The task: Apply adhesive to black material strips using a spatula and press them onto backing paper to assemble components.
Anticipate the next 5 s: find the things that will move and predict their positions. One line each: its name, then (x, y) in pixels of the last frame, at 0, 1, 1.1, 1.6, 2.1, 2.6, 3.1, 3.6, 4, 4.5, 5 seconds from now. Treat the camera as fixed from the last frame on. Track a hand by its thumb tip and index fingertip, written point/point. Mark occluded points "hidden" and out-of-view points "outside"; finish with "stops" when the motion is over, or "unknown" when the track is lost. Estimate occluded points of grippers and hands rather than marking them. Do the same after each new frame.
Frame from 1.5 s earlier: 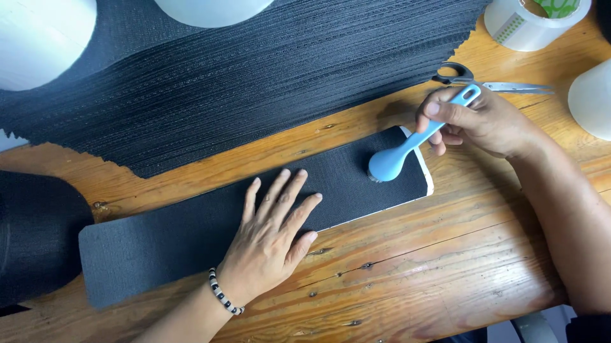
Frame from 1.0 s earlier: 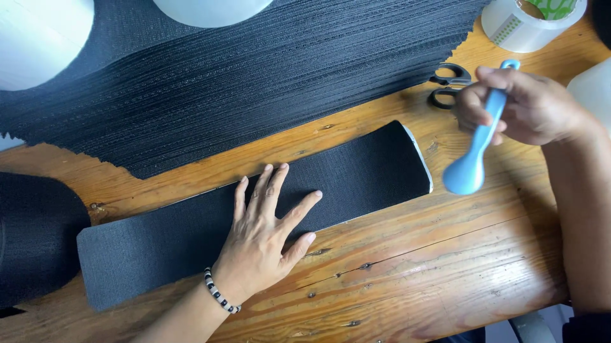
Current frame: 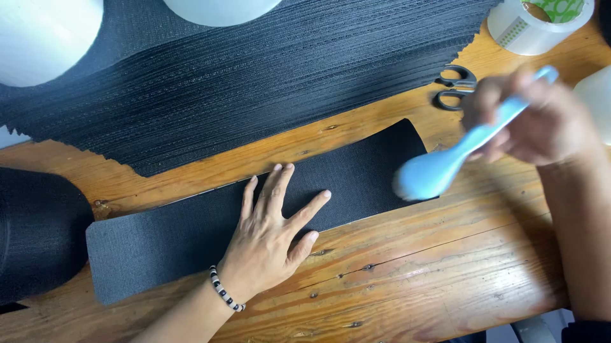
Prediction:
light blue brush: (465, 146) (425, 111) (423, 170) (375, 138) (387, 156) (379, 185) (374, 190) (373, 143) (364, 173) (356, 185) (370, 142)
black material strip: (267, 212) (273, 212) (277, 211) (284, 207) (294, 202) (313, 198) (326, 195) (339, 191) (350, 187) (369, 182) (377, 177)
white printed backing card: hidden hidden hidden hidden hidden hidden hidden hidden hidden (387, 136) (194, 207)
left hand: (316, 233)/(328, 194) (316, 235)/(318, 189) (318, 235)/(319, 190) (311, 237)/(312, 184) (307, 237)/(300, 177) (313, 239)/(310, 182) (316, 238)/(306, 181) (308, 238)/(300, 180) (312, 236)/(304, 180) (317, 239)/(303, 177) (277, 247)/(273, 175)
right hand: (520, 78)/(488, 129) (479, 105)/(439, 111) (485, 154)/(440, 169) (410, 120)/(391, 134) (407, 123)/(395, 142) (392, 154)/(383, 172) (387, 161)/(377, 177) (401, 122)/(382, 134) (386, 153)/(371, 165) (377, 162)/(364, 174) (399, 123)/(381, 133)

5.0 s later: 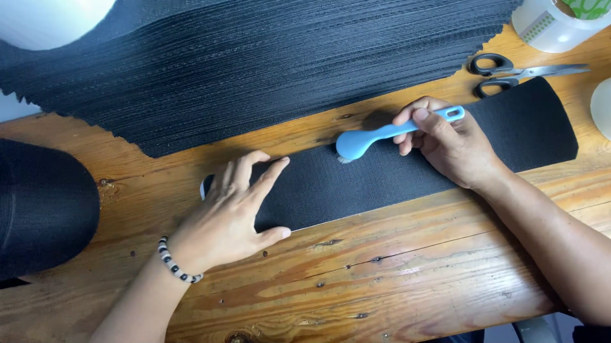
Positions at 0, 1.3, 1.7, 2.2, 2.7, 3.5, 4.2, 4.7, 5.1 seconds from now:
light blue brush: (387, 132) (367, 158) (370, 142) (345, 174) (357, 156) (291, 203) (294, 204) (435, 139) (551, 73)
black material strip: (391, 169) (413, 161) (424, 158) (432, 157) (438, 157) (425, 158) (426, 166) (374, 189) (366, 184)
white printed backing card: (203, 190) (229, 191) hidden hidden hidden (257, 221) (407, 129) (356, 149) (357, 146)
left hand: (285, 234)/(285, 161) (316, 231)/(307, 156) (301, 241)/(302, 155) (296, 247)/(294, 147) (298, 245)/(297, 152) (281, 250)/(254, 168) (266, 255)/(257, 177) (217, 256)/(225, 194) (211, 253)/(221, 190)
right hand: (418, 114)/(398, 124) (397, 142)/(380, 151) (404, 130)/(384, 133) (373, 168)/(355, 168) (387, 142)/(367, 141) (327, 179)/(313, 187) (322, 177)/(307, 186) (453, 103)/(436, 118) (586, 46)/(567, 59)

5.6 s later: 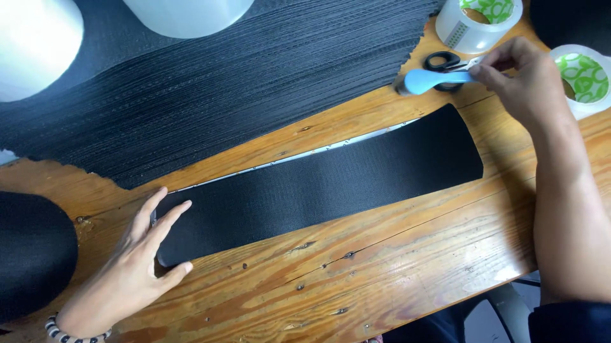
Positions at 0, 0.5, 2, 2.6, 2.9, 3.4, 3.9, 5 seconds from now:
light blue brush: (451, 77) (434, 90) (401, 95) stops
black material strip: (320, 188) (320, 182) (318, 163) (322, 160) (316, 160) (297, 167) (295, 173) (290, 167)
white printed backing card: (315, 152) (321, 218) (277, 212) stops
left hand: (185, 267)/(187, 205) (194, 262)/(189, 214) (177, 251)/(168, 215) (196, 253)/(166, 217) (187, 250)/(164, 210) (164, 235)/(154, 185) (166, 232)/(165, 193) (168, 222)/(178, 208)
right hand: (474, 67)/(487, 67) (455, 86)/(462, 80) (455, 114)/(444, 105) (469, 106)/(472, 99) (463, 112)/(461, 99) (417, 159)/(404, 114) (399, 194)/(375, 124) (399, 151)/(376, 133)

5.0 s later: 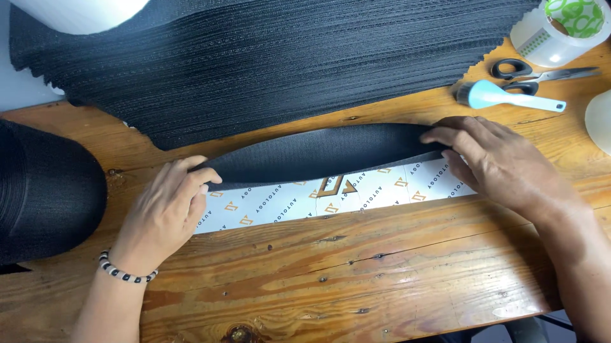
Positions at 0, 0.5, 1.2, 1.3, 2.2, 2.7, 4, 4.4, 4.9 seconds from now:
black material strip: (334, 154) (333, 163) (337, 156) (337, 157) (332, 166) (334, 165) (331, 179) (333, 170) (334, 175)
left hand: (202, 190)/(214, 178) (218, 194)/(214, 156) (212, 188)/(224, 180) (213, 188)/(226, 176) (219, 192)/(225, 176) (224, 196)/(237, 178) (229, 199)/(226, 189) (231, 200)/(241, 183) (241, 209)/(238, 180)
right hand: (449, 157)/(429, 134) (446, 165)/(435, 147) (448, 161)/(441, 146) (445, 162)/(437, 145) (431, 164)/(433, 147) (423, 175)/(414, 157) (417, 178)/(416, 163) (412, 179)/(404, 160) (421, 176)/(421, 164)

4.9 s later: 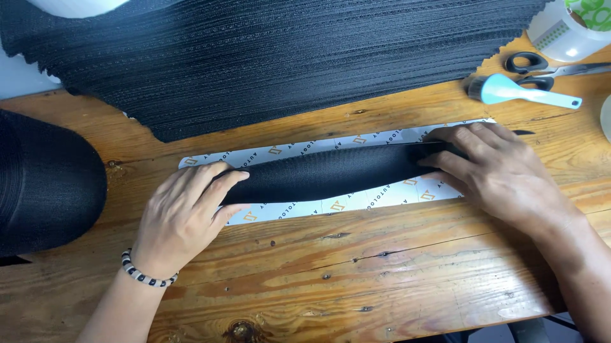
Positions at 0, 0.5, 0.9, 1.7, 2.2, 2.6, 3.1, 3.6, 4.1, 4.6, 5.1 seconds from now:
black material strip: (342, 171) (339, 171) (338, 174) (338, 175) (338, 171) (338, 171) (339, 173) (340, 173) (339, 172) (340, 154) (337, 157)
white printed backing card: (342, 201) (342, 201) (342, 201) (342, 201) (342, 201) (342, 201) (342, 201) (342, 201) (342, 201) (343, 173) (339, 190)
left hand: (245, 204)/(242, 174) (244, 205)/(240, 168) (239, 198)/(229, 188) (241, 196)/(229, 193) (240, 200)/(228, 183) (240, 203)/(238, 170) (240, 196)/(233, 184) (239, 194)/(230, 185) (237, 193)/(230, 186) (239, 177)/(233, 170) (233, 198)/(220, 150)
right hand: (431, 174)/(432, 161) (427, 175)/(433, 167) (433, 173)/(436, 165) (438, 172)/(434, 169) (435, 172)/(431, 160) (440, 179)/(444, 121) (440, 170)/(445, 152) (439, 168)/(451, 155) (438, 166)/(450, 155) (433, 146)/(451, 133) (440, 165)/(443, 113)

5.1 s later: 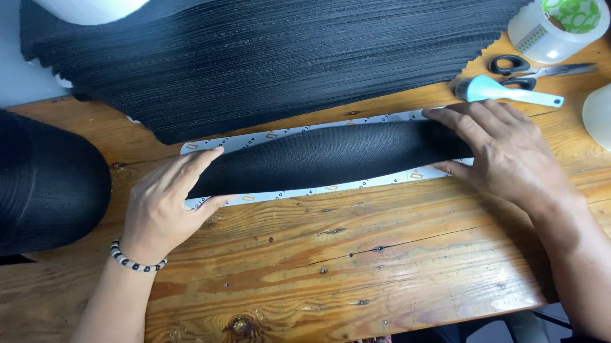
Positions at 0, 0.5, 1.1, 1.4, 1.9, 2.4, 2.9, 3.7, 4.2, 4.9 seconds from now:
white printed backing card: (334, 187) (333, 124) (337, 182) stops
left hand: (233, 196)/(221, 149) (235, 207)/(221, 146) (223, 226)/(201, 139) (235, 237)/(232, 156) (233, 215)/(226, 150) (231, 226)/(223, 150) (219, 192)/(214, 158) (218, 184)/(222, 157) (218, 180)/(216, 164) (215, 183)/(215, 179)
right hand: (430, 162)/(431, 113) (428, 190)/(426, 109) (479, 151)/(482, 78) (429, 203)/(411, 123) (427, 193)/(415, 115) (433, 178)/(428, 114) (439, 162)/(441, 133) (439, 160)/(448, 137) (438, 154)/(451, 143) (443, 143)/(459, 141)

